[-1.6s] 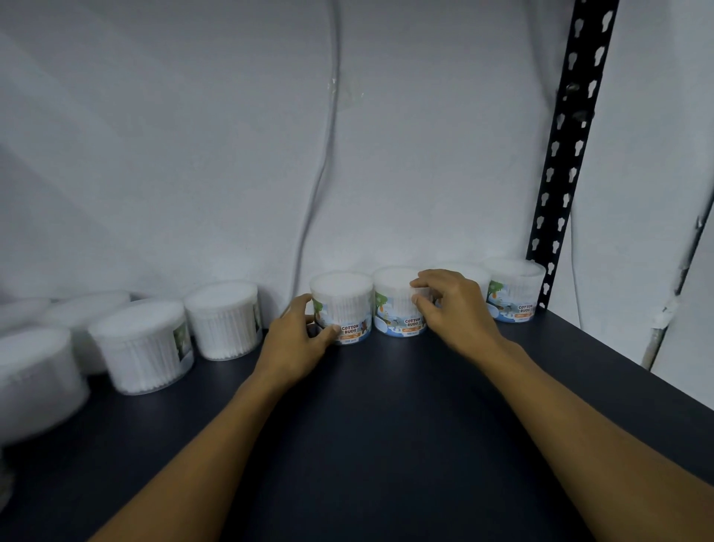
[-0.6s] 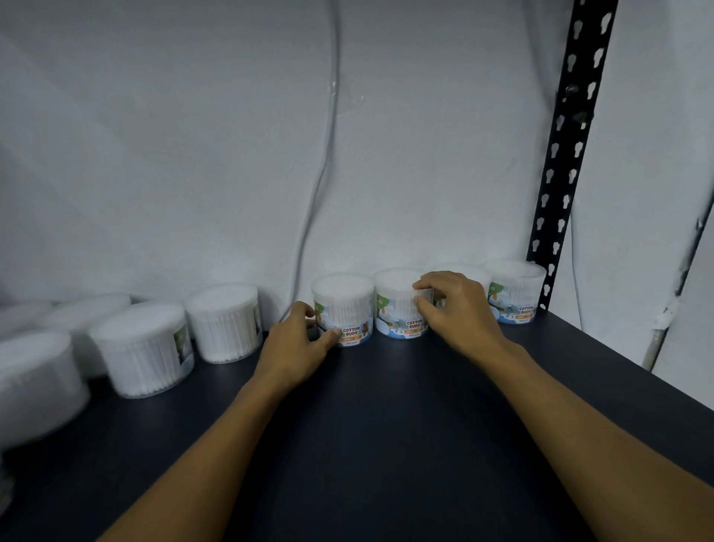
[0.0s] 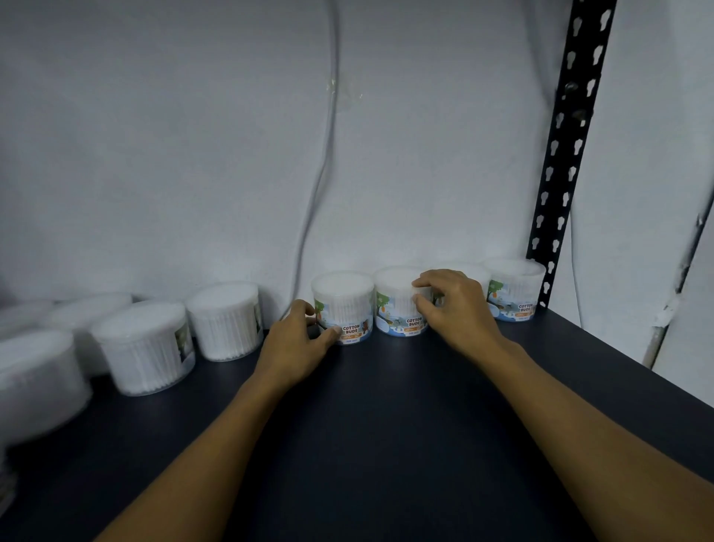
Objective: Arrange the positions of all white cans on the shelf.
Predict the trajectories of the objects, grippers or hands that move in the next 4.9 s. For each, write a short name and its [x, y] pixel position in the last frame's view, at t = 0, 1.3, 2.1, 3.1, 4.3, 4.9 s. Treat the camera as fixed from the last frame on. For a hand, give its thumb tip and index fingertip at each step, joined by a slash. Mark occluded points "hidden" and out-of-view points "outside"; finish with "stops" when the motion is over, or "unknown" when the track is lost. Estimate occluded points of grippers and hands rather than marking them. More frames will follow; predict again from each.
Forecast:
white cotton bud can: [224, 321] [224, 321] [225, 324] [299, 353] [595, 331] [581, 321]
white cotton bud can: [144, 346] [144, 346] [152, 340] [216, 370] [519, 337] [518, 327]
left hand: [338, 326]/[318, 315] [191, 377]/[190, 377] [177, 348]/[155, 324] [211, 381]/[196, 356] [533, 345]/[502, 316] [527, 341]/[499, 302]
right hand: [420, 296]/[416, 283] [260, 384]/[258, 362] [238, 308]/[236, 303] [292, 359]/[297, 336] [608, 338]/[598, 312] [619, 312]/[598, 298]

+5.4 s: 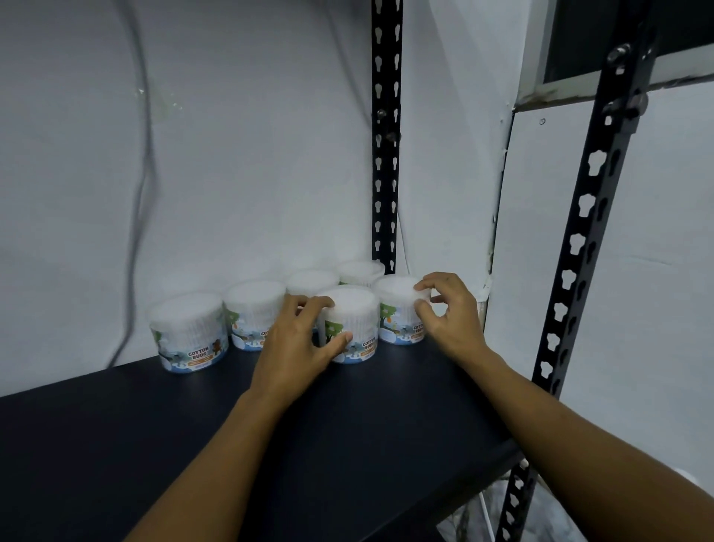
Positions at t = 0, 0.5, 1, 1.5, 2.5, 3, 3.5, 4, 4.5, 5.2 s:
left hand: [347, 333]/[332, 302] [344, 331]/[327, 300] [345, 332]/[327, 299] [345, 329]/[326, 297] [345, 330]/[324, 296] [346, 330]/[321, 292] [309, 358]/[300, 329] [237, 426]/[241, 417] outside unknown
right hand: [419, 302]/[413, 288] [416, 301]/[415, 287] [415, 302]/[414, 287] [411, 302]/[411, 287] [411, 302]/[412, 287] [415, 301]/[411, 286] [442, 307]/[452, 292] [374, 387]/[378, 381] [113, 488]/[128, 461] outside

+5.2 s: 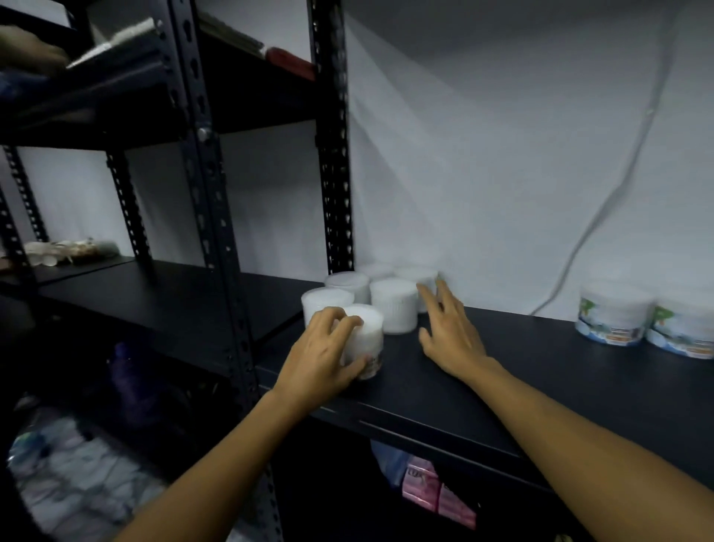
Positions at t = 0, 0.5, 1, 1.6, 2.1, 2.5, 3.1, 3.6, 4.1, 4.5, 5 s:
white cotton bud can: [358, 340] [362, 342] [376, 335] [449, 334] [521, 339] [578, 344] [617, 347] [627, 347] stops
white cotton bud can: [394, 305] [403, 319] [429, 327] [510, 338] [599, 348] [678, 356] outside outside outside outside outside
left hand: [366, 359]/[358, 322] [380, 358]/[357, 328] [389, 351]/[370, 322] [464, 350]/[446, 320] [542, 359]/[530, 322] [593, 359]/[595, 324] [647, 360]/[640, 327] [655, 358]/[657, 314] [631, 349]/[631, 310] [636, 349]/[631, 317] [641, 349]/[632, 317]
right hand: [425, 329]/[422, 283] [421, 333]/[408, 300] [443, 319]/[440, 314] [511, 344]/[507, 321] [611, 354]/[600, 325] [691, 363]/[679, 332] outside outside outside outside outside

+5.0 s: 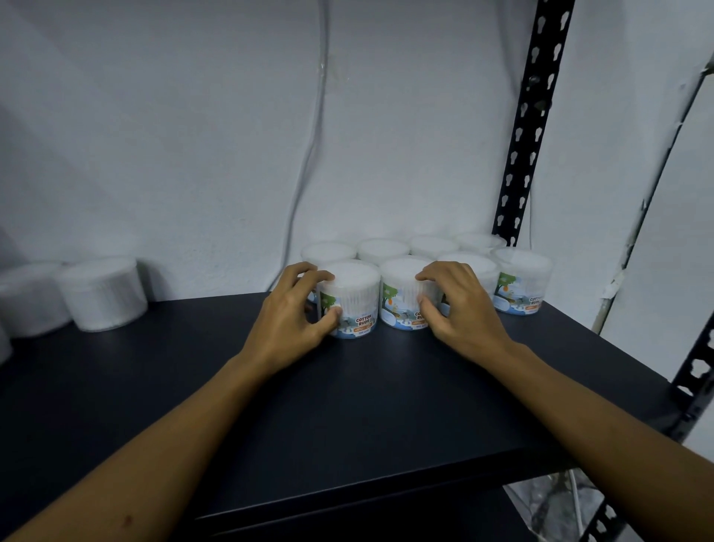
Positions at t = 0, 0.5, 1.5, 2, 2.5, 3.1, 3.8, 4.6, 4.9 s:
left hand: [338, 309]/[332, 278] [339, 308]/[329, 276] [340, 307]/[331, 275] [339, 307]/[331, 276] [338, 306]/[332, 276] [340, 307]/[332, 276] [340, 314]/[320, 260] [300, 362]/[301, 353] [245, 372]/[247, 367]
right hand: [423, 297]/[420, 279] [423, 298]/[420, 277] [422, 296]/[420, 276] [422, 297]/[420, 276] [423, 297]/[420, 276] [423, 296]/[421, 276] [426, 293]/[428, 270] [398, 366]/[397, 366] [319, 375]/[325, 377]

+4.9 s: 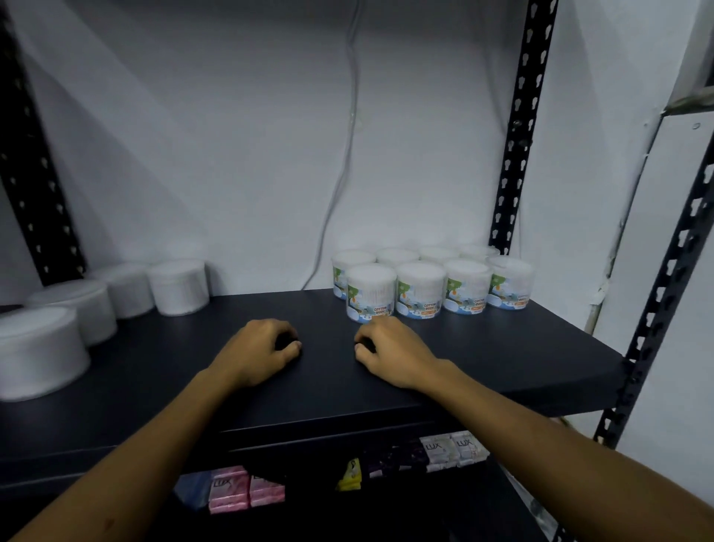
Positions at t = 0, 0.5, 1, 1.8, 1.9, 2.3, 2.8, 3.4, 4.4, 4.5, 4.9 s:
white cotton bud can: [39, 352] [39, 352] [39, 352] [105, 333] [110, 334] [146, 337] [217, 340] [340, 338] [496, 314] [499, 312] [499, 309]
white cotton bud can: [178, 286] [178, 286] [178, 286] [200, 302] [207, 305] [249, 315] [297, 327] [406, 335] [547, 316] [548, 314] [548, 310]
left hand: [299, 343]/[298, 341] [170, 338]/[168, 324] [90, 340]/[87, 313] [138, 331]/[93, 312] [143, 331]/[98, 312] [180, 337]/[138, 313] [211, 361]/[198, 318] [345, 337]/[341, 324] [512, 323]/[494, 304] [518, 321]/[501, 302] [484, 320]/[492, 287]
right hand: [355, 345]/[358, 349] [238, 337]/[241, 337] [193, 305]/[195, 268] [189, 308]/[196, 281] [197, 311]/[205, 283] [240, 322]/[247, 293] [296, 331]/[289, 308] [412, 337]/[403, 316] [575, 321]/[560, 302] [583, 327]/[561, 304] [569, 308]/[561, 294]

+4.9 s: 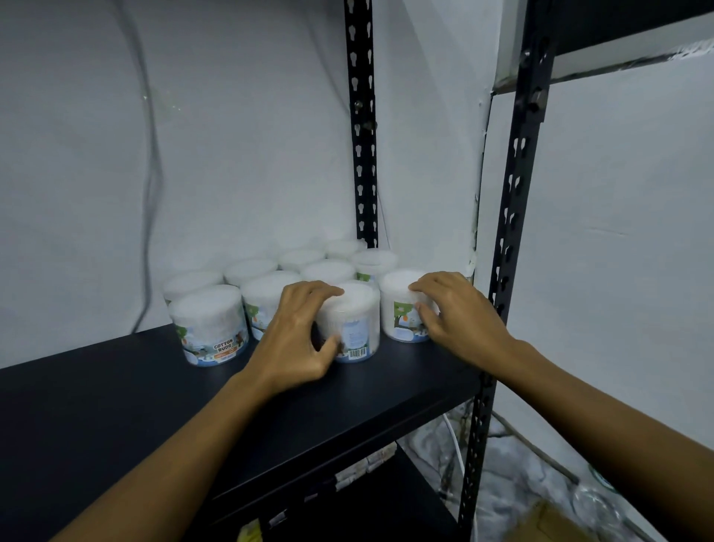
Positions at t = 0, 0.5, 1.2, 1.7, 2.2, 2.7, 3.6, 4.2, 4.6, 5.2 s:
white cotton bud can: [349, 321] [363, 314] stops
left hand: [336, 336]/[340, 294] [372, 327]/[357, 296] [353, 330]/[350, 291] [351, 325]/[348, 293] [351, 324]/[342, 291] [351, 325]/[342, 293] [352, 325]/[342, 292] [349, 330]/[330, 285] [294, 361]/[294, 361] [72, 452]/[87, 441]
right hand: [422, 302]/[414, 288] [418, 297]/[415, 278] [430, 297]/[422, 279] [427, 292]/[421, 277] [430, 292]/[420, 278] [431, 293]/[422, 279] [439, 294]/[417, 275] [434, 322]/[431, 269] [354, 375]/[347, 368] [136, 440]/[147, 436]

